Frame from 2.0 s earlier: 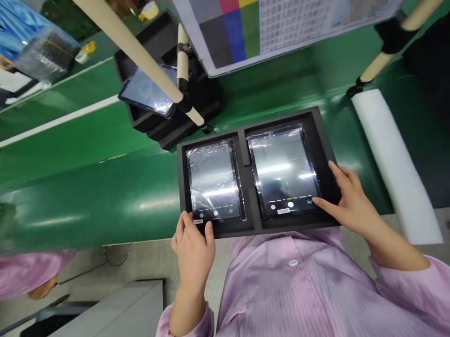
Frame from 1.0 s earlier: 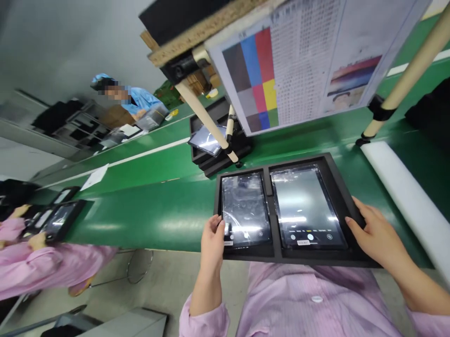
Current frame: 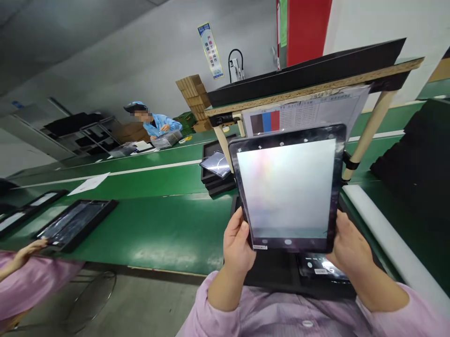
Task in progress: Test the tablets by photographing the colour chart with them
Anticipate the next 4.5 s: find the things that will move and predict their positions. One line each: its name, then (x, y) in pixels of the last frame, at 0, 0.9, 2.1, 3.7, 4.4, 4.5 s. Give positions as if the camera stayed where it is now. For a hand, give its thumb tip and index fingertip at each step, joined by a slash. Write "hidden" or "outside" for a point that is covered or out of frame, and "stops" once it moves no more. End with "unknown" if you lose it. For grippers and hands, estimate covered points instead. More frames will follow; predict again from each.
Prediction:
black tablet in plastic film: (290, 190) (300, 189) (284, 224) (255, 238) stops
black tablet in plastic film: (323, 267) (323, 267) (323, 267) (324, 220) (302, 189) (302, 188)
left hand: (229, 226)/(228, 209) (281, 248)/(226, 212) (228, 231)/(226, 215) (258, 241)/(252, 219) (279, 244)/(230, 205) (279, 242)/(230, 206)
right hand: (318, 213)/(285, 204) (324, 209)/(283, 205) (305, 213)/(305, 169) (331, 241)/(339, 209) (329, 208)/(283, 210) (328, 208)/(281, 211)

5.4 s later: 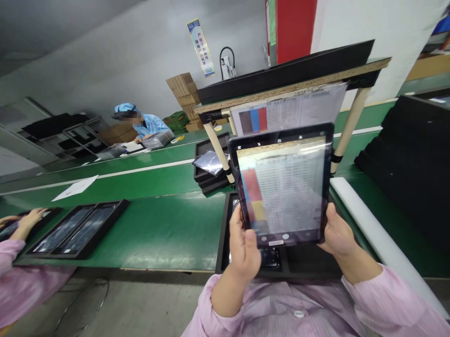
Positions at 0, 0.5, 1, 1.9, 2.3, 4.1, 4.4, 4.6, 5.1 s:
black foam two-slot tray: (283, 245) (283, 245) (283, 245) (283, 245) (283, 245) hidden hidden hidden (230, 218)
black tablet in plastic film: (283, 187) (294, 223) (310, 232) (306, 230) stops
black foam two-slot tray: (79, 229) (79, 229) (79, 229) (79, 229) (79, 229) (79, 229) (93, 220) (97, 221) (151, 241)
left hand: (231, 231)/(222, 207) (233, 226)/(233, 213) (267, 228)/(265, 219) (227, 242)/(229, 232) (230, 245)/(235, 235) (88, 249)/(65, 252) (88, 246)/(73, 249) (101, 246)/(90, 249) (184, 254)/(183, 257)
right hand: (308, 204)/(271, 204) (319, 207)/(324, 166) (323, 194)/(306, 188) (313, 231)/(301, 228) (315, 235)/(304, 236) unknown

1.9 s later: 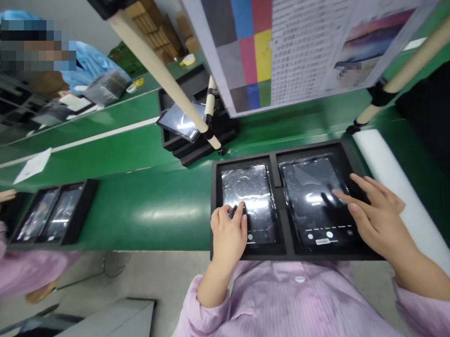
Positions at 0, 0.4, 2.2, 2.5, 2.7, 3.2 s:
black foam two-slot tray: (283, 203) (283, 203) hidden hidden hidden (273, 204)
black foam two-slot tray: (53, 213) (53, 213) (53, 213) (61, 203) (64, 205) (131, 230)
left hand: (223, 218)/(225, 205) (227, 221)/(233, 209) (75, 229)/(48, 235) (73, 226)/(57, 231) (88, 225)/(76, 229) (177, 232)/(177, 235)

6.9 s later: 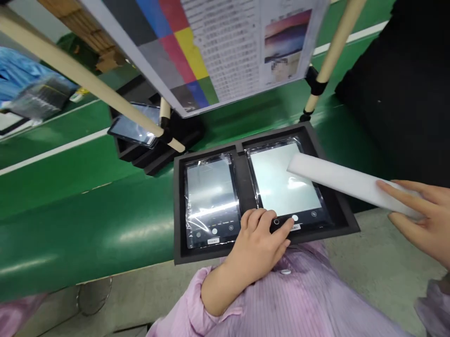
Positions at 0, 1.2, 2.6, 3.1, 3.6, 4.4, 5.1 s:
black tablet in plastic film: (212, 201) (212, 201) (216, 201) (241, 161) (252, 157) (251, 160) (245, 209)
long white foam strip: (366, 187) hidden (380, 183) stops
left hand: (267, 237)/(274, 223) (208, 251)/(208, 232) (168, 219)/(174, 203) (151, 226)/(163, 197) (225, 232)/(161, 196) (242, 214)/(152, 214) (165, 226)/(161, 198)

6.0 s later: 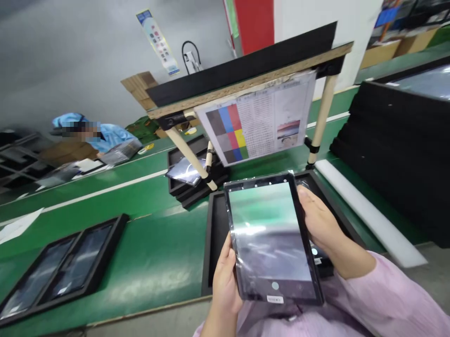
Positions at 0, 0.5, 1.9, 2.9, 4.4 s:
black tablet in plastic film: (271, 240) (269, 240) (221, 244) stops
black tablet in plastic film: (318, 245) (318, 245) (274, 195) (269, 189) (299, 219)
left hand: (217, 249)/(213, 235) (214, 250)/(213, 234) (256, 251)/(209, 214) (261, 238)/(202, 220) (253, 231)/(247, 215)
right hand: (280, 190)/(266, 200) (295, 188)/(289, 200) (305, 210)/(279, 187) (295, 196)/(257, 195) (305, 194)/(293, 182)

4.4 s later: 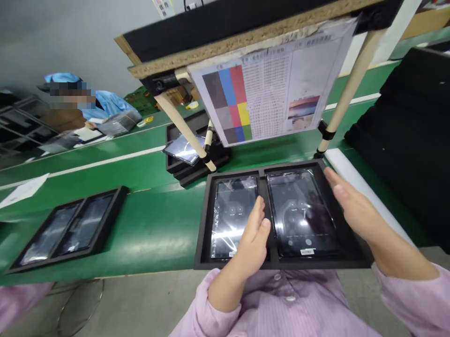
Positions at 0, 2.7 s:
black foam two-slot tray: (270, 217) (256, 213)
black tablet in plastic film: (301, 213) (278, 212)
black foam two-slot tray: (70, 228) (91, 247)
left hand: (249, 220)/(245, 202) (170, 266)/(159, 279)
right hand: (312, 187)/(299, 172) (211, 245)/(215, 217)

